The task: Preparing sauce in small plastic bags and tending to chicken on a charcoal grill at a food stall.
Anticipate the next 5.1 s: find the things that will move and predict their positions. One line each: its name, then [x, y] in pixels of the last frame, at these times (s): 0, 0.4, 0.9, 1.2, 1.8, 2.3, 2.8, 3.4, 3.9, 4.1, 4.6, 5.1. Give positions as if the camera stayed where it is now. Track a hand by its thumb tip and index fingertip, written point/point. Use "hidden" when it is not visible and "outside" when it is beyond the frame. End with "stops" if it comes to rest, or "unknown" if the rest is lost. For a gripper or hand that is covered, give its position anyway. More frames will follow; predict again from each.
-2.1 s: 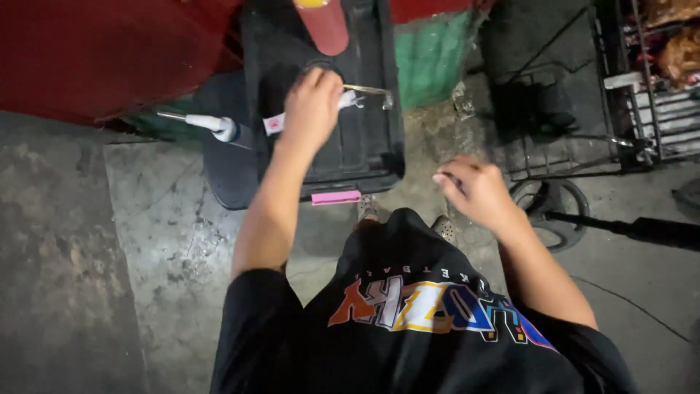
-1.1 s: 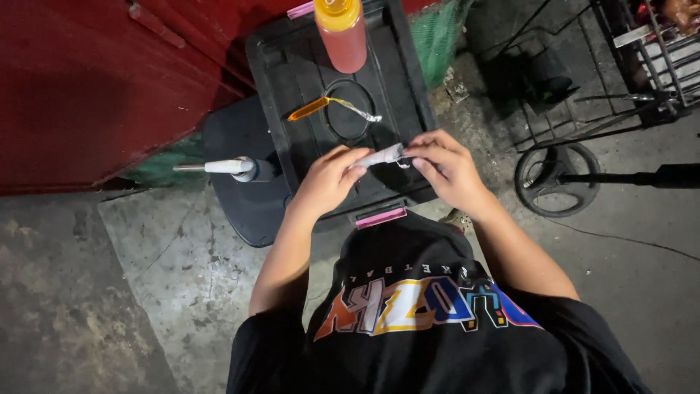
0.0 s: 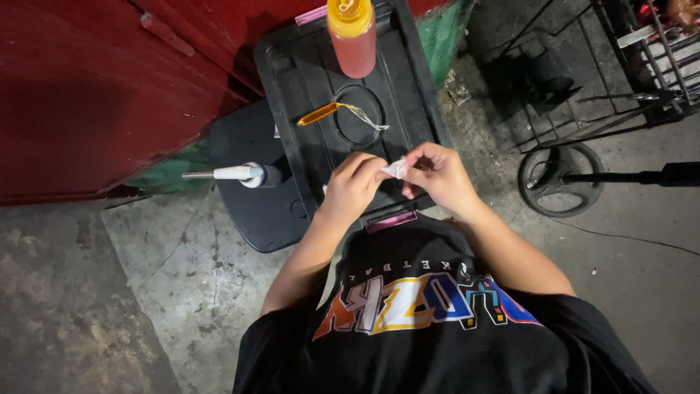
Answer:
white and red pack of plastic bags: [388, 170] [380, 159] [381, 162] [384, 166] [312, 62] [298, 80] [318, 87] [303, 94] stops
narrow clear plastic sauce bag: hidden hidden hidden hidden [369, 133] [369, 133] [369, 133] [342, 137] [319, 141] [335, 141] [431, 179] [450, 174]
loose empty clear plastic bags: hidden hidden hidden hidden [395, 156] [388, 166] [391, 162] [388, 151] [386, 154] [388, 154] [412, 148] [403, 153]
left hand: [391, 169]/[386, 165] [374, 162]/[374, 157] [376, 165]/[377, 161] [378, 169]/[382, 167] [303, 69]/[302, 68] [312, 72]/[320, 63] [335, 93]/[328, 63] [369, 158]/[372, 149] [301, 151]/[298, 150] [322, 157]/[318, 155] [361, 173]/[362, 171] [408, 146]/[404, 143]
right hand: [400, 172]/[403, 165] [401, 159]/[406, 157] [397, 163]/[396, 159] [389, 170]/[394, 163] [413, 149]/[416, 152] [409, 155]/[413, 154] [411, 154]/[416, 156] [394, 168]/[388, 150] [395, 159]/[396, 158] [401, 162]/[401, 148] [416, 180]/[412, 180] [451, 187]/[452, 186]

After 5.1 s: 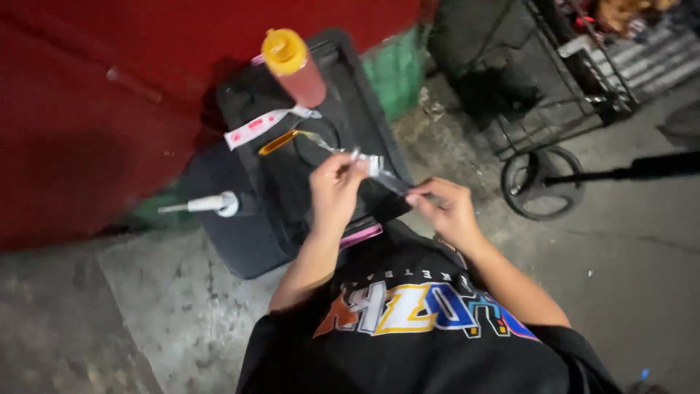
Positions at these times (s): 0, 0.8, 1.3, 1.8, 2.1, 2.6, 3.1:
squeeze bottle with yellow cap: [294, 70] [294, 70] [294, 70] [304, 65] [318, 71] [448, 109] [590, 140]
narrow clear plastic sauce bag: [394, 184] [355, 191] [337, 223] [309, 272] [325, 272] [426, 270] [525, 173]
left hand: [364, 162]/[360, 160] [345, 164]/[355, 169] [321, 182]/[330, 186] outside/[393, 359] outside/[418, 368] outside/[523, 379] [491, 177]/[479, 170]
right hand: [406, 197]/[408, 196] [368, 196]/[373, 203] [345, 202]/[352, 190] [302, 93]/[312, 42] [312, 99]/[325, 49] [427, 141]/[463, 84] [539, 165]/[607, 101]

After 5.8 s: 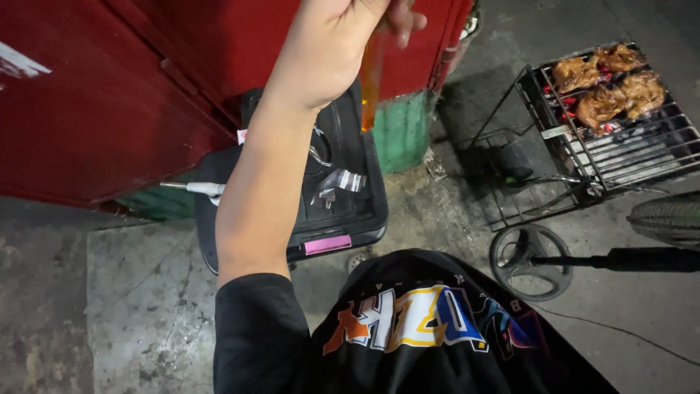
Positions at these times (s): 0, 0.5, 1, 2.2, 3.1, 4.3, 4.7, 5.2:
squeeze bottle with yellow cap: hidden hidden [351, 14] [303, 78] stops
narrow clear plastic sauce bag: [370, 93] [313, 81] [241, 103] [275, 145] [400, 167] [413, 133] [423, 148] [444, 179]
left hand: outside/[397, 21] outside/[316, 25] [227, 1]/[254, 14] [263, 91]/[281, 94] [394, 97]/[407, 103] [406, 62]/[419, 74] [442, 101]/[437, 105] [463, 112]/[462, 113]

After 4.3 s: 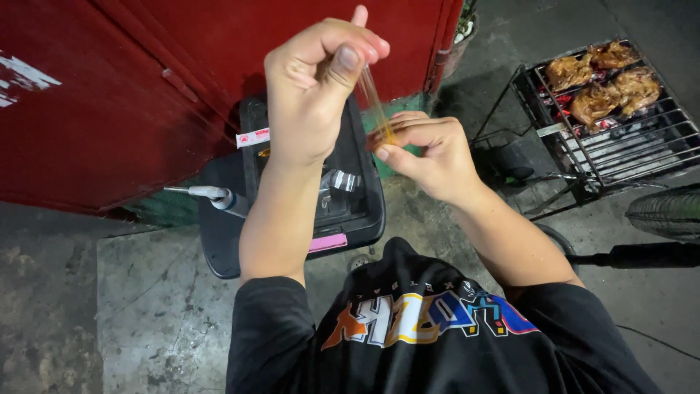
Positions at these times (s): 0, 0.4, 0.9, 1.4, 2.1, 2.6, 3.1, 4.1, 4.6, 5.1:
narrow clear plastic sauce bag: [380, 118] [388, 132] [407, 159] [396, 133] [420, 161] [394, 136] [391, 157] [478, 151] [501, 227] [551, 259]
left hand: [357, 46]/[377, 60] [392, 81]/[394, 89] [411, 91]/[418, 95] [395, 61]/[413, 73] [431, 85]/[447, 82] [381, 44]/[399, 63] [372, 39]/[392, 65] [450, 183]/[446, 162] [474, 243]/[477, 230] [527, 272]/[526, 262]
right hand: [374, 148]/[372, 153] [373, 170]/[369, 128] [395, 132]/[382, 143] [393, 152]/[378, 161] [415, 115]/[414, 119] [381, 164]/[389, 188] [382, 191]/[359, 204] [501, 137]/[456, 127] [529, 217]/[491, 207] [582, 255]/[546, 233]

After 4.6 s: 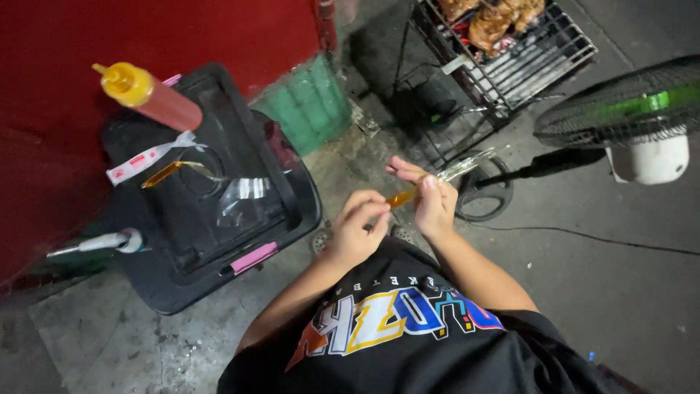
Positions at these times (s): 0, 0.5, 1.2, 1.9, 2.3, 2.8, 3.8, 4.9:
narrow clear plastic sauce bag: [411, 194] [467, 209] [405, 245] [405, 216] [443, 219] [434, 220] [415, 222] [340, 225]
left hand: [391, 215]/[390, 202] [448, 226]/[445, 217] [398, 237]/[408, 237] [401, 222]/[403, 203] [432, 222]/[430, 212] [428, 224]/[430, 216] [407, 226]/[415, 228] [342, 230]/[343, 230]
right hand: [432, 179]/[397, 176] [487, 201]/[455, 186] [422, 226]/[405, 200] [426, 210]/[424, 215] [467, 215]/[462, 222] [441, 216]/[446, 230] [423, 222]/[420, 217] [342, 228]/[337, 217]

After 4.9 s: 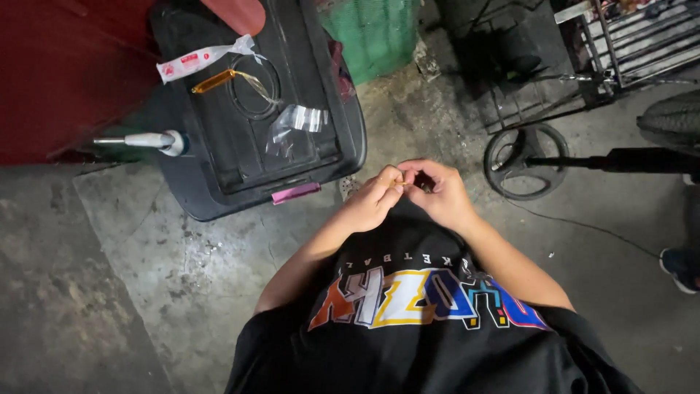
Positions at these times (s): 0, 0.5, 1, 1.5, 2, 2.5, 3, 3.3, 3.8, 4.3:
narrow clear plastic sauce bag: [401, 183] [378, 181] [371, 184] [363, 191] [364, 168] [356, 161] [349, 149] [254, 94] [224, 80] [224, 80]
left hand: [400, 187]/[400, 187] [380, 187]/[377, 183] [374, 184]/[379, 183] [379, 168]/[380, 167] [367, 167]/[373, 165] [358, 167]/[364, 165] [346, 160]/[352, 159] [247, 102]/[251, 101] [225, 116]/[221, 112] [295, 132]/[290, 118]
right hand: [402, 186]/[401, 174] [385, 186]/[374, 178] [379, 175]/[368, 151] [374, 172]/[389, 171] [379, 156]/[393, 163] [369, 139]/[384, 149] [376, 119]/[388, 130] [359, 146]/[363, 138] [408, 148]/[409, 151] [366, 162]/[366, 164]

